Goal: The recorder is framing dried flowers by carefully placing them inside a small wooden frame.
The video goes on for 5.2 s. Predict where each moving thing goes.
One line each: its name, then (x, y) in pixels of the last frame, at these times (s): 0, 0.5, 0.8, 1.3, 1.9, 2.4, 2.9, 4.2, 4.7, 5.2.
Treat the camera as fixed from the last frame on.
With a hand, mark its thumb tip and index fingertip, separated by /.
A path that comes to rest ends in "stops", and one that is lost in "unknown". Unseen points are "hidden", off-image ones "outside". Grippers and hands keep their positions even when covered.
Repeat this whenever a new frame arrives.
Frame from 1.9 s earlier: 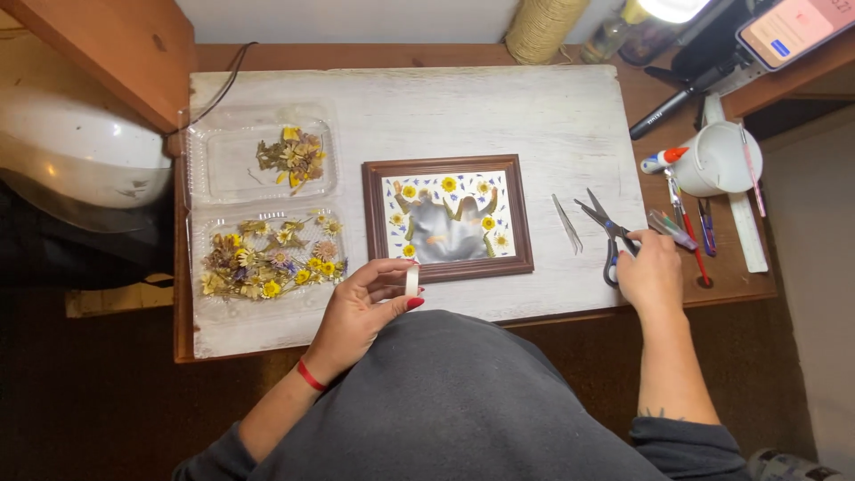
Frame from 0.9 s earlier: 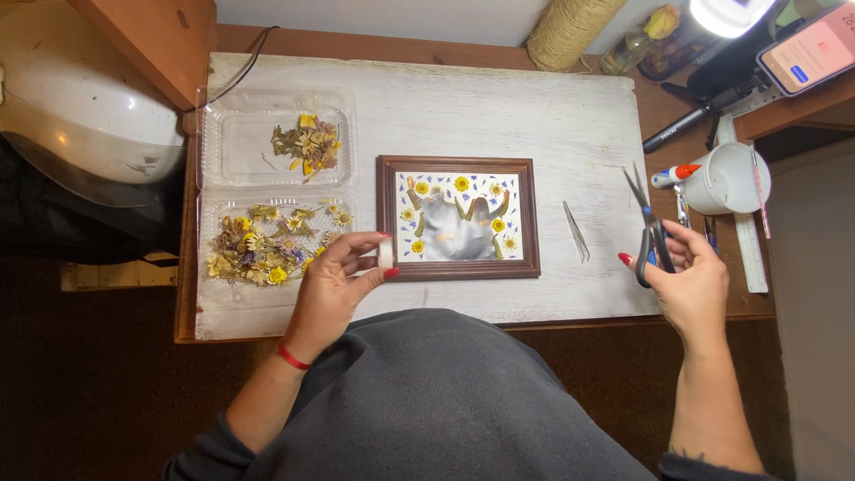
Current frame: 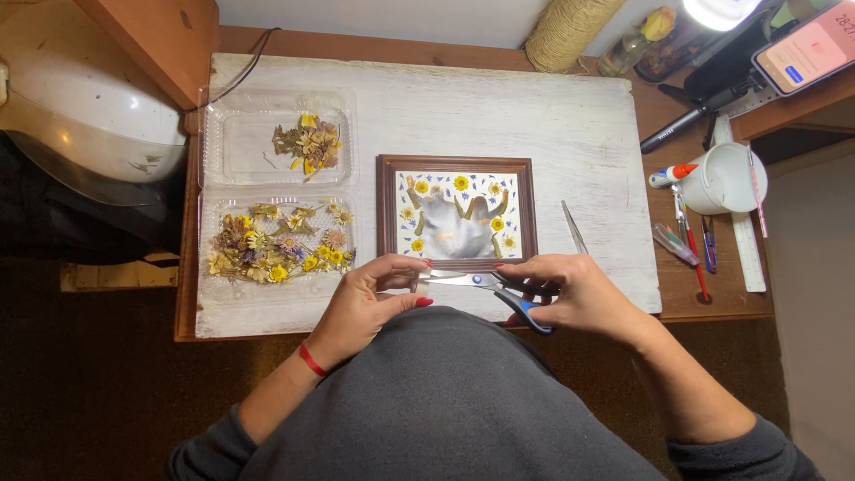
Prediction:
small roll of white tape: (422, 286) (425, 289) (424, 286) (399, 188) (415, 103) (414, 118) stops
scissors with blue and black handles: (489, 282) (490, 282) (490, 283) (625, 205) (627, 214) (624, 207) (630, 224) stops
left hand: (420, 298)/(426, 266) (423, 300)/(430, 274) (423, 301)/(430, 269) (403, 209)/(405, 176) (422, 121)/(427, 82) (445, 129)/(453, 124) (445, 271)/(459, 234) (454, 298)/(468, 259) stops
right hand: (520, 316)/(499, 265) (528, 312)/(499, 265) (527, 312)/(496, 268) (611, 240)/(632, 204) (614, 246)/(635, 221) (600, 230)/(606, 212) (482, 248)/(470, 219) (478, 269)/(468, 240) stops

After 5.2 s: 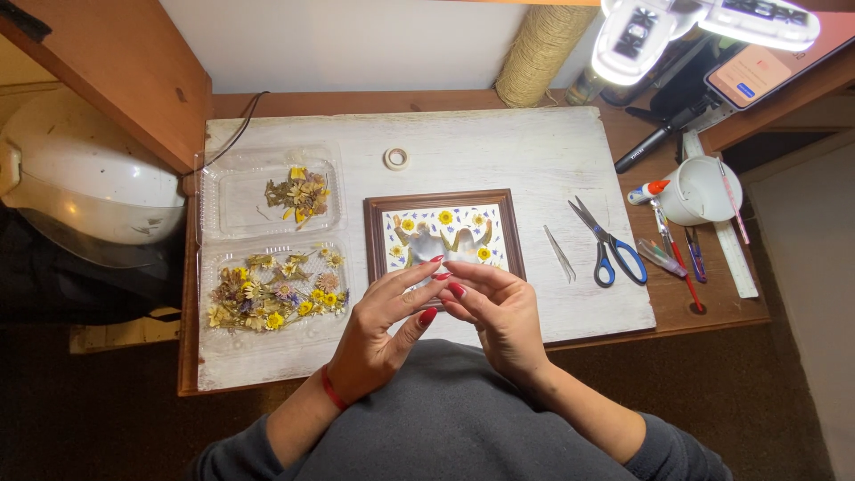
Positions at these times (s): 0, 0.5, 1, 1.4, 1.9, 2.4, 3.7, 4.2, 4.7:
left hand: (433, 315)/(447, 279) (432, 315)/(449, 284) (352, 263)/(448, 275) (349, 259)/(451, 296) (349, 257)/(447, 302) (349, 255)/(447, 303) (353, 260)/(448, 305) (353, 268)/(434, 276) (399, 318)/(447, 269)
right hand: (462, 288)/(452, 264) (464, 288)/(454, 265) (459, 291)/(489, 245) (464, 308)/(464, 253) (461, 318)/(449, 277) (459, 320)/(445, 278) (460, 319)/(444, 276) (464, 302)/(466, 241) (466, 272)/(466, 238)

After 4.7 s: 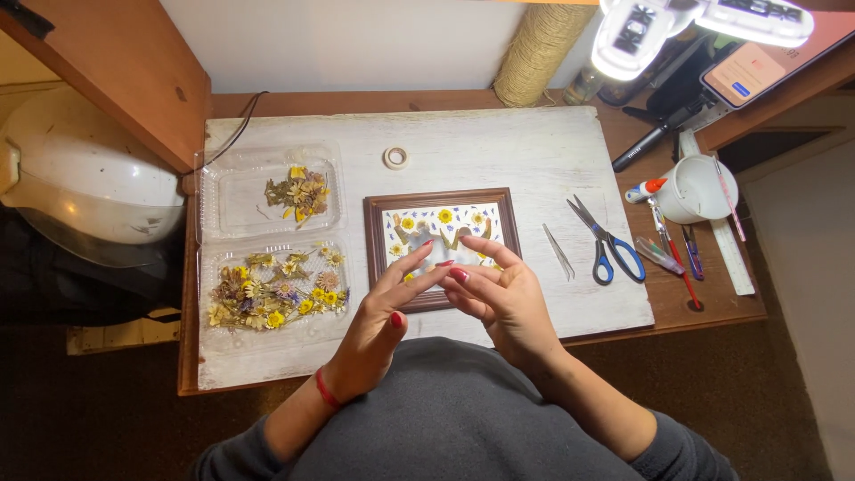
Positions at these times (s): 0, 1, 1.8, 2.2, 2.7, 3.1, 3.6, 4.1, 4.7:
metal tweezers: (558, 251) (558, 251) (558, 251) (558, 251) (558, 251) (555, 249) (563, 233) (463, 191) (423, 180)
left hand: (399, 315)/(446, 268) (404, 316)/(449, 271) (393, 307)/(449, 273) (395, 306)/(445, 274) (329, 262)/(383, 236) (326, 257)/(384, 236) (309, 249)/(380, 235) (429, 287)/(415, 231) (432, 288)/(417, 232)
right hand: (465, 271)/(464, 237) (466, 273)/(463, 241) (470, 273)/(468, 238) (477, 277)/(478, 246) (568, 242)/(569, 234) (565, 247)/(569, 238) (567, 245)/(574, 242) (468, 204)/(467, 203) (432, 191)/(438, 193)

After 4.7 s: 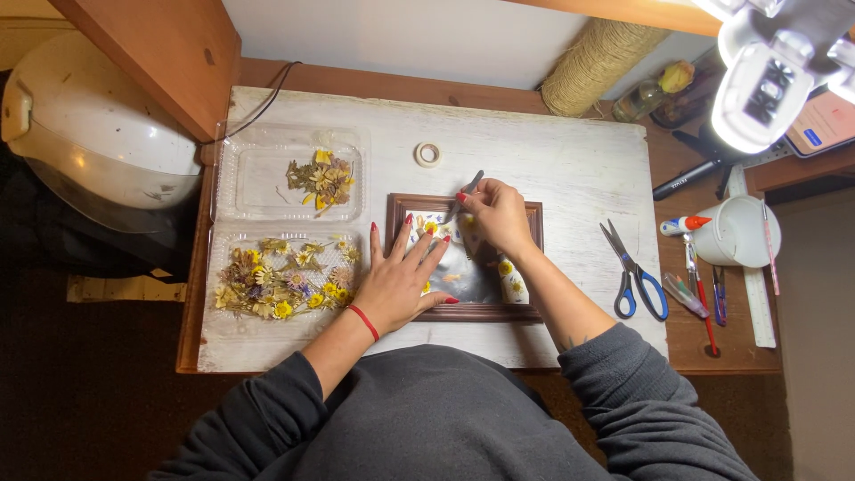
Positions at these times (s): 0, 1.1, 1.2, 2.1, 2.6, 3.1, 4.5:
metal tweezers: (465, 195) (453, 191) (455, 190) (519, 160) (491, 203) (474, 220) (466, 218)
small yellow dried flower: (430, 227) (430, 227) (434, 225) (470, 183) stops
left hand: (452, 300)/(444, 240) (452, 297)/(445, 239) (451, 296)/(444, 239) (366, 219)/(422, 227) (372, 224)/(435, 238) stops
right hand: (464, 198)/(469, 201) (455, 194)/(460, 195) (458, 193)/(462, 194) (524, 160)/(523, 162) (483, 209)/(481, 203) (470, 218)/(468, 215) (465, 219)/(467, 218)

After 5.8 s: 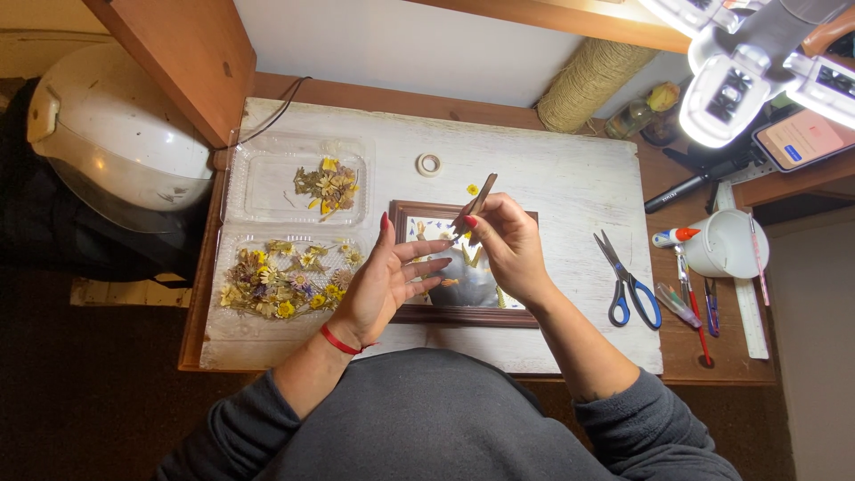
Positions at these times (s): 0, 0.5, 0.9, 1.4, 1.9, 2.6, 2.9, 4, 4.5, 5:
metal tweezers: (474, 206) (480, 205) (475, 208) (472, 210) (479, 204) (497, 199) (491, 202) (494, 209) stops
left hand: (381, 223)/(444, 241) (379, 222)/(443, 240) (378, 222)/(442, 240) (376, 222)/(444, 240) (376, 221)/(446, 242) (375, 223)/(445, 234) (375, 221)/(447, 234) (382, 228)/(435, 220) (388, 231)/(436, 219) (379, 226)/(443, 230)
right hand: (470, 220)/(469, 217) (474, 217)/(473, 214) (468, 222)/(466, 218) (465, 225)/(463, 220) (468, 219)/(468, 218) (487, 209)/(484, 207) (485, 212)/(482, 209) (477, 219)/(484, 209) (469, 224)/(470, 215) (471, 222)/(473, 222)

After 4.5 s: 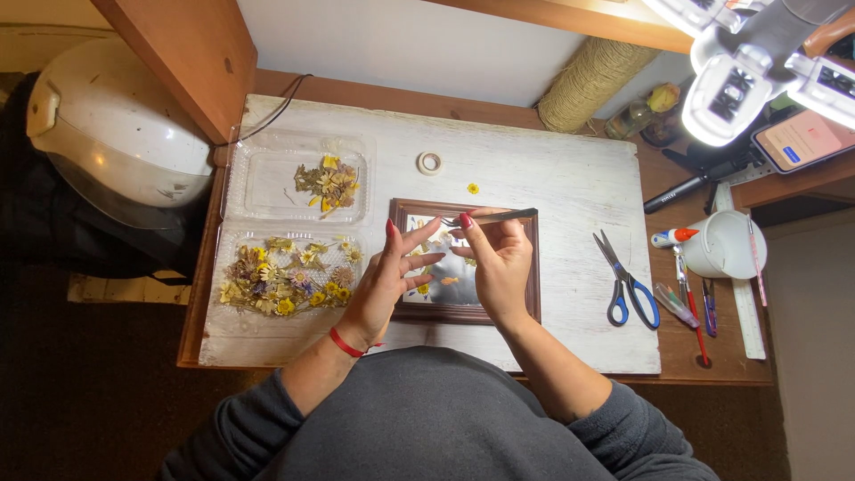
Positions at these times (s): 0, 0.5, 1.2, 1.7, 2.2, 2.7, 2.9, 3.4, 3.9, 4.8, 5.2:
metal tweezers: (492, 218) (494, 215) (477, 209) (463, 208) (463, 209) (462, 209) (461, 208) (464, 205) (457, 208) (510, 163) (507, 165)
left hand: (387, 230)/(436, 219) (378, 225)/(442, 230) (405, 258)/(408, 232) (400, 261)/(422, 231) (405, 257)/(432, 230) (412, 258)/(432, 232) (415, 258)/(430, 233) (411, 260)/(429, 233) (412, 259)/(428, 234) (462, 206)/(468, 183) (466, 207)/(470, 186)
right hand: (468, 223)/(469, 214) (471, 221)/(472, 221) (460, 222)/(468, 215) (447, 220)/(461, 213) (448, 220)/(462, 214) (447, 222)/(460, 214) (446, 222)/(460, 215) (451, 216)/(464, 210) (446, 219)/(457, 212) (506, 167)/(511, 168) (502, 168)/(504, 168)

